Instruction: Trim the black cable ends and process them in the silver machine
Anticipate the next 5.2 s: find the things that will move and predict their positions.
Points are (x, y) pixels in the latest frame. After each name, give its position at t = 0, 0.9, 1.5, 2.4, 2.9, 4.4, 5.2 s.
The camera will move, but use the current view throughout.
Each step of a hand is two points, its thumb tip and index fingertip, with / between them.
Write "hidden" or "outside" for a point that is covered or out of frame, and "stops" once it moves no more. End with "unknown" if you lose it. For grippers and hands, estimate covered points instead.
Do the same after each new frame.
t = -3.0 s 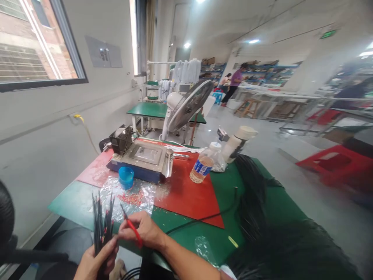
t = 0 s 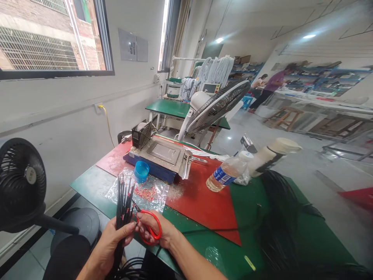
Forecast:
bundle of black cables: (122, 220) (120, 219) (121, 217) (123, 221) (121, 219) (117, 223) (108, 210)
red-handled scissors: hidden (146, 216) (146, 217) (148, 223) (146, 220) (138, 230) (165, 185)
left hand: (137, 221)/(137, 225) (134, 216)/(132, 223) (134, 217)/(134, 219) (135, 224)/(134, 223) (134, 223)/(133, 220) (130, 217)/(126, 213) (118, 200)/(118, 210)

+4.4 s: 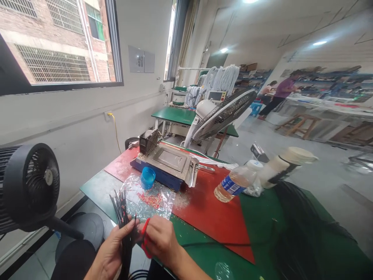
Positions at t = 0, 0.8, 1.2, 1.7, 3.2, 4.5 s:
bundle of black cables: (125, 227) (116, 213) (122, 203) (123, 201) stops
red-handled scissors: (145, 236) (172, 191) (160, 176) (156, 175) (178, 153) (179, 154)
single black cable: hidden (161, 241) (142, 218) (140, 215) (161, 207) (160, 208)
left hand: (137, 221)/(133, 218) (126, 204)/(126, 214) (131, 198)/(131, 208) stops
right hand: (141, 234)/(137, 230) (161, 187)/(160, 185) (154, 171)/(155, 176) (152, 170)/(152, 175) (173, 154)/(171, 154) (174, 154)/(172, 154)

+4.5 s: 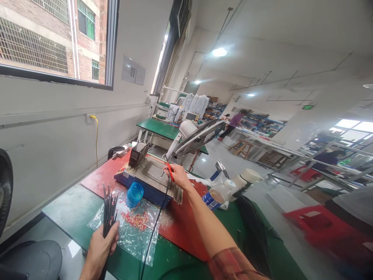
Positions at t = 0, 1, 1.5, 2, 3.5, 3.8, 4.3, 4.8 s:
bundle of black cables: (108, 223) (108, 223) (109, 223) (108, 224) (105, 236) (106, 243) (114, 246) (106, 244)
red-handled scissors: (170, 170) (172, 171) (173, 171) (167, 177) (264, 249) (153, 235) (146, 236) (141, 239)
single black cable: (152, 233) (152, 232) (151, 232) (142, 239) (195, 248) (203, 248) stops
left hand: (119, 222)/(116, 238) (119, 222)/(116, 235) (118, 222)/(115, 237) (119, 222)/(116, 237) (118, 225)/(117, 233) (120, 237)/(115, 256) (131, 244)/(128, 253) (123, 232)/(117, 254)
right hand: (166, 170)/(163, 170) (167, 168)/(165, 170) (167, 168)/(169, 174) (159, 172)/(159, 179) (240, 239)/(240, 245) (141, 240)/(138, 237) (131, 235)/(133, 239) (130, 246)/(134, 241)

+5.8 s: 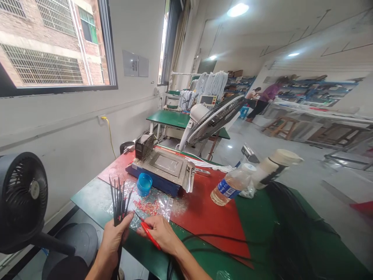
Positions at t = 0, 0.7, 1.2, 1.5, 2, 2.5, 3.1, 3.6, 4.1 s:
bundle of black cables: (119, 219) (123, 229) stops
red-handled scissors: (147, 230) (151, 223) (148, 230) (146, 230) (146, 231) (148, 230) (150, 233) (149, 234) (147, 232)
left hand: (133, 212)/(128, 228) (138, 228)/(138, 233) (138, 232)/(138, 239) (136, 230)/(138, 241) (136, 228)/(136, 241) (137, 231)/(137, 244) (137, 235)/(136, 250) (137, 236)/(137, 249) (134, 232)/(135, 242)
right hand: (138, 231)/(153, 234) (140, 218)/(140, 232) (138, 223)/(140, 236) (140, 221)/(137, 239) (136, 229)/(138, 243) (138, 222)/(139, 243) (138, 226)/(139, 247) (137, 228)/(138, 247) (139, 229)/(137, 243)

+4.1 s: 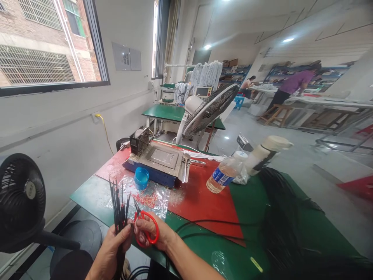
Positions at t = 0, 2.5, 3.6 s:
bundle of black cables: (120, 222) (116, 205) (117, 205)
red-handled scissors: (145, 222) (154, 169) (167, 151)
single black cable: hidden (145, 216) (151, 210)
left hand: (132, 223)/(134, 232) (124, 202)/(123, 211) (124, 203)/(124, 211)
right hand: (136, 220)/(135, 233) (150, 166)/(149, 169) (163, 150)/(164, 153)

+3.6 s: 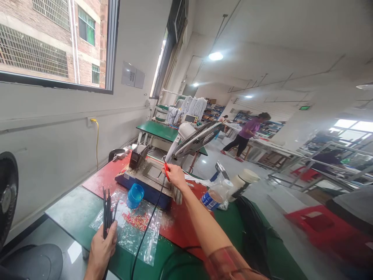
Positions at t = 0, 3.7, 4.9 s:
bundle of black cables: (108, 225) (107, 227) (98, 250)
red-handled scissors: (166, 170) (150, 199) (138, 257)
single black cable: (145, 233) (121, 241) (206, 263)
left hand: (117, 223)/(114, 232) (117, 222)/(114, 232) (117, 242)/(115, 238)
right hand: (163, 169)/(163, 172) (147, 193)/(150, 201) (130, 254)/(123, 275)

